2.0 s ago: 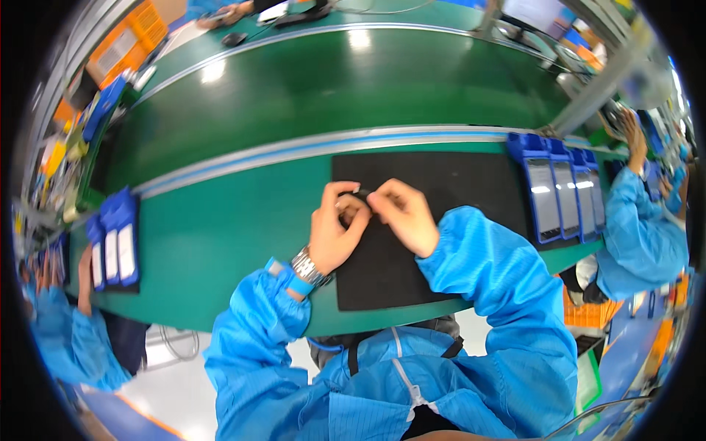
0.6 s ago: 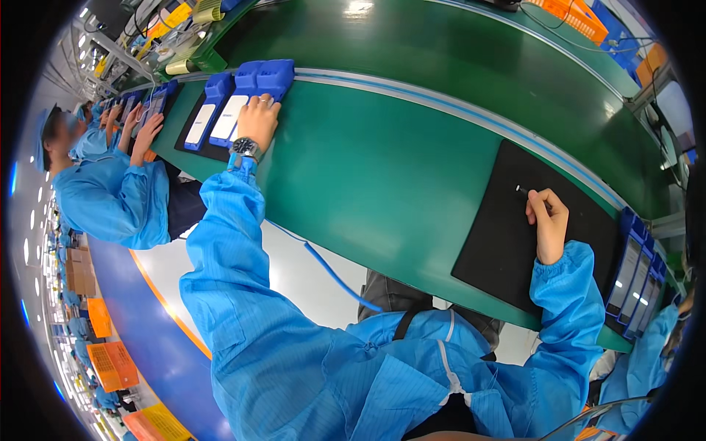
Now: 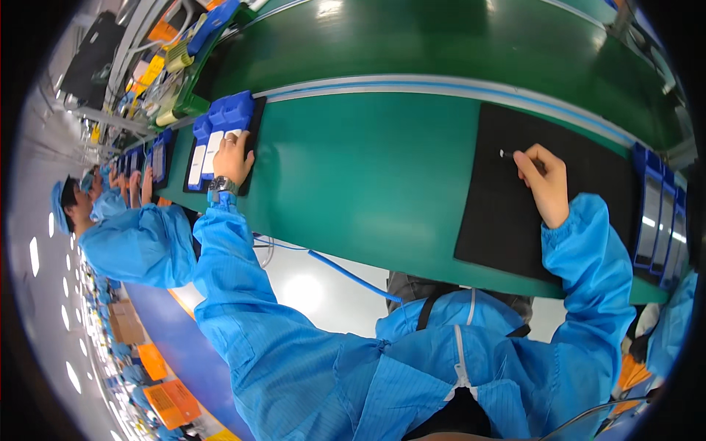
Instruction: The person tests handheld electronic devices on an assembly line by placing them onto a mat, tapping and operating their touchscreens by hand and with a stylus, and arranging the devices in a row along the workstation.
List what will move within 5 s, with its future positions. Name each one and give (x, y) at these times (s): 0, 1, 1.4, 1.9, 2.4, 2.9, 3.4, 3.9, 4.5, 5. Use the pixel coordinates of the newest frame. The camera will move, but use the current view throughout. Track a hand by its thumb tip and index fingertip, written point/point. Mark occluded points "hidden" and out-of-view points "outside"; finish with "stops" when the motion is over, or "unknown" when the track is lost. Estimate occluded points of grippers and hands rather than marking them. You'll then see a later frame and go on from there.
small black stylus with silver tip: (509, 154) (541, 111) (544, 110) (598, 150) (631, 196) (635, 200) (643, 200) (647, 200) (617, 175) (617, 135)
blue handheld terminal: (238, 123) (419, 106) (425, 101) (431, 141) (398, 132) (497, 147) (583, 165) (603, 174) (561, 160) (566, 163)
blue handheld terminal: (216, 141) (393, 115) (406, 113) (394, 128) (356, 123) (448, 125) (547, 139) (570, 152) (515, 143) (522, 150)
blue handheld terminal: (199, 153) (382, 129) (401, 134) (353, 138) (315, 133) (404, 134) (523, 140) (556, 161) (487, 161) (494, 170)
black foam carrier mat: (224, 149) (404, 145) (413, 139) (415, 156) (377, 147) (453, 154) (531, 161) (543, 166) (495, 167) (493, 164)
left hand: (250, 151)/(247, 134) (457, 164)/(466, 160) (472, 165)/(483, 153) (349, 112)/(349, 84) (262, 115)/(285, 100) (330, 106)/(358, 95) (476, 99)/(478, 85) (519, 137)/(509, 106) (437, 149)/(430, 120) (482, 229)/(495, 165)
right hand: (516, 154)/(523, 170) (550, 113)/(543, 126) (554, 111)/(544, 123) (609, 161)/(601, 166) (637, 207)/(626, 211) (642, 210)/(631, 198) (651, 211)/(636, 198) (653, 210)/(637, 221) (625, 191)/(609, 202) (623, 143)/(607, 142)

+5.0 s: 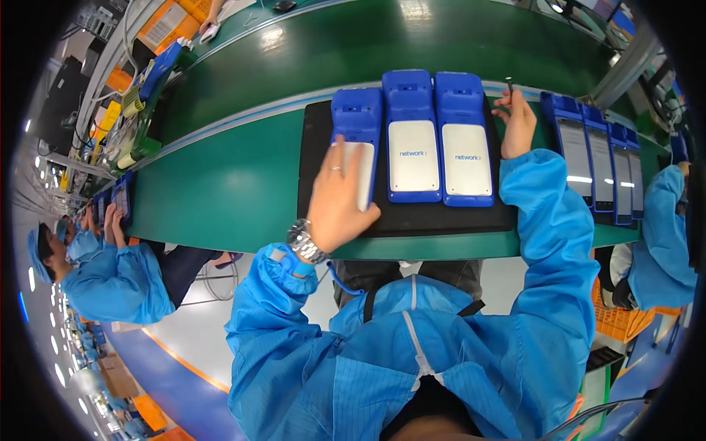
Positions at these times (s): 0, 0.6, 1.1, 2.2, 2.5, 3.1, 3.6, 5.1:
small black stylus with silver tip: (510, 86) (513, 83) (511, 81) (510, 82) (511, 80) (511, 82) (510, 80) (436, 143)
blue handheld terminal: (411, 136) (411, 136) (411, 136) (400, 118) (395, 106) (409, 129) stops
blue handheld terminal: (354, 146) (347, 128) (353, 133) (401, 109) (401, 109) (401, 109) (401, 109) (323, 145)
left hand: (370, 203)/(360, 143) (317, 118)/(351, 124) (327, 108)/(342, 116) (436, 127)/(407, 90) (428, 94)/(420, 94) (444, 141)/(410, 95) (416, 176)/(406, 106) (314, 109)/(314, 89)
right hand: (517, 91)/(501, 96) (520, 86)/(506, 95) (517, 85)/(502, 95) (517, 86)/(502, 96) (518, 85)/(502, 94) (518, 86)/(503, 94) (516, 84)/(502, 95) (426, 140)/(417, 133)

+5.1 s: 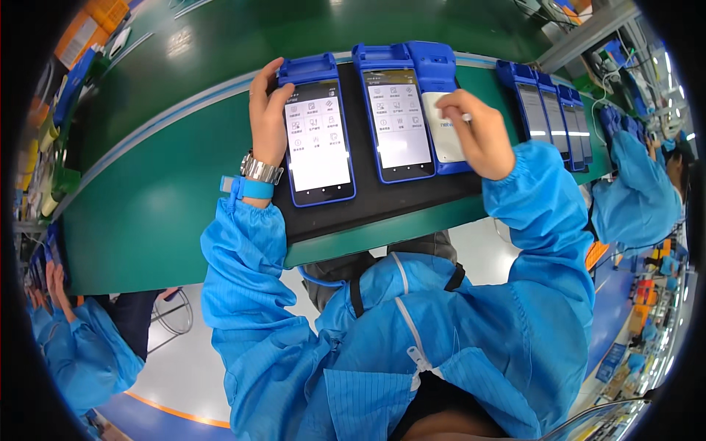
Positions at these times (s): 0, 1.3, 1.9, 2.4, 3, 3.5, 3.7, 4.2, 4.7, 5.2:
small black stylus with silver tip: (466, 117) (475, 89) (511, 96) (494, 169) (445, 149) (436, 139) (427, 195) (432, 126) (499, 103) (492, 87)
blue handheld terminal: (443, 108) (466, 96) stops
blue handheld terminal: (317, 131) (330, 124) (338, 117) (336, 121) (330, 122) stops
left hand: (289, 86)/(283, 61) (304, 101)/(292, 57) (304, 89)/(294, 49) (302, 89)/(293, 54) (299, 88)/(288, 56) (298, 87)/(288, 54) (299, 86)/(289, 51) (298, 86)/(289, 53) (296, 88)/(285, 55) (294, 83)/(283, 55)
right hand: (452, 114)/(443, 106) (457, 99)/(468, 90) (498, 88)/(492, 86) (486, 167)/(480, 164) (442, 153)/(441, 148) (437, 140)/(435, 139) (428, 189)/(431, 186) (431, 126)/(432, 126) (495, 103)/(488, 105) (483, 84)/(475, 88)

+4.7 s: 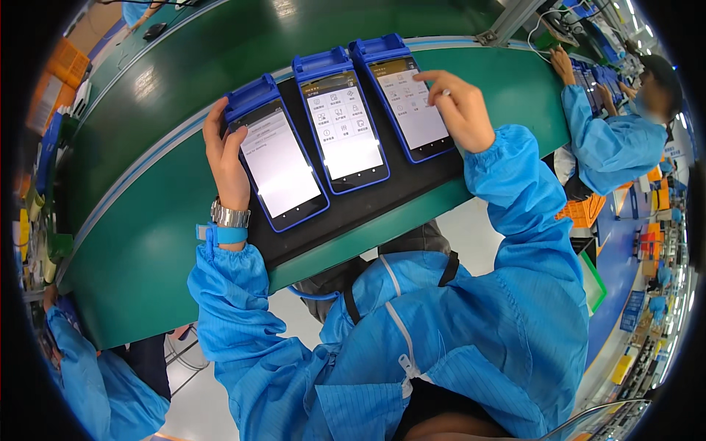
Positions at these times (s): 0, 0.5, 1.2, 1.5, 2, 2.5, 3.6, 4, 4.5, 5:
small black stylus with silver tip: (446, 94) (441, 76) (345, 60) (295, 60) (387, 143) hidden hidden (514, 78) hidden hidden
blue handheld terminal: (404, 99) (404, 99) (404, 99) (404, 99) (404, 99) (404, 99) (397, 114) (417, 100) (520, 85) (538, 90)
blue handheld terminal: (340, 121) (340, 121) (345, 127) (344, 152) (344, 152) (348, 145) (345, 140) (349, 125) (485, 87) (518, 91)
blue handheld terminal: (275, 154) (277, 154) (281, 157) (278, 158) (281, 160) (284, 165) (281, 166) (287, 147) (448, 87) (488, 89)
black foam carrier mat: (343, 147) (343, 147) (343, 147) (343, 147) (343, 147) (343, 147) (343, 147) (336, 141) (466, 100) (503, 98)
black work mat: hidden hidden hidden hidden hidden hidden hidden (447, 144) (536, 129) (442, 87)
left hand: (239, 128)/(225, 97) (236, 124)/(223, 96) (226, 128)/(221, 109) (230, 128)/(225, 106) (228, 124)/(237, 99) (227, 126)/(231, 101) (211, 130)/(206, 119) (230, 151)/(221, 121) (427, 59)/(409, 44) (429, 120)/(418, 96)
right hand: (441, 95)/(434, 98) (430, 75)/(423, 80) (295, 55)/(296, 57) (285, 64)/(286, 68) (371, 142)/(360, 141) (390, 218)/(399, 188) (408, 57)/(390, 55) (502, 65)/(481, 65) (589, 150)/(580, 140) (577, 176)/(562, 166)

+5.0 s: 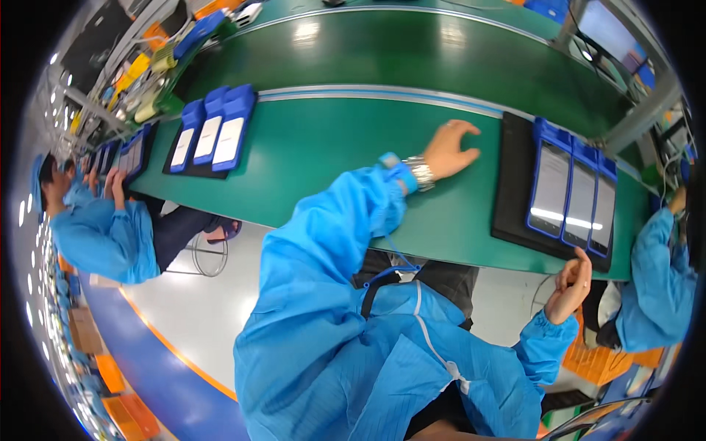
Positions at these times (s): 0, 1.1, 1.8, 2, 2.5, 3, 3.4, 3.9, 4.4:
blue handheld terminal: (233, 129) (218, 114) (237, 101) (284, 101) (340, 129) (357, 132) (476, 150) stops
blue handheld terminal: (210, 127) (196, 124) (220, 102) (265, 103) (311, 116) (318, 123) (431, 134) stops
blue handheld terminal: (186, 137) (180, 131) (206, 109) (247, 107) (281, 122) (280, 130) (386, 131) (388, 133) (372, 123)
black foam carrier mat: (202, 143) (203, 131) (232, 118) (279, 117) (322, 134) (333, 136) (440, 142) stops
left hand: (474, 154)/(474, 134) (231, 136)/(235, 121) (247, 128)/(255, 118) (311, 128)/(317, 114) (273, 108)/(273, 92) (254, 121)/(257, 118) (367, 142)/(352, 115) (397, 159)/(389, 112) (376, 139)/(366, 94)
right hand: (588, 261)/(578, 247) (371, 194)/(365, 192) (388, 240)/(377, 227) (384, 251)/(371, 238) (397, 286)/(398, 278) (387, 271)/(388, 266) (385, 292)/(378, 280) (390, 293)/(385, 284) (392, 286)/(390, 280)

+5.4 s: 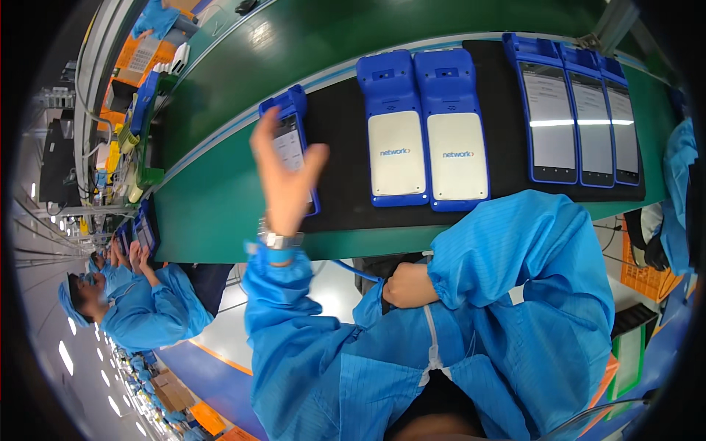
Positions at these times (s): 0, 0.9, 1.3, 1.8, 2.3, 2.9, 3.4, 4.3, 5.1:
blue handheld terminal: (453, 130) (453, 130) (453, 130) (453, 130) (441, 129) (433, 123) stops
blue handheld terminal: (394, 129) (362, 120) (358, 136) (353, 130) stops
left hand: (319, 151)/(276, 111) (384, 138)/(343, 83) (332, 128)/(346, 111) (448, 153)/(425, 97) (466, 158)/(435, 103) (411, 96)/(429, 94) (395, 117)/(366, 68) (248, 90)/(270, 77) (255, 104)/(280, 91)
right hand: (402, 296)/(399, 287) (407, 297)/(403, 287) (404, 299)/(401, 291) (402, 301)/(400, 292) (405, 302)/(402, 293) (407, 301)/(405, 293) (407, 295)/(405, 288) (393, 281)/(393, 273) (395, 281)/(396, 272)

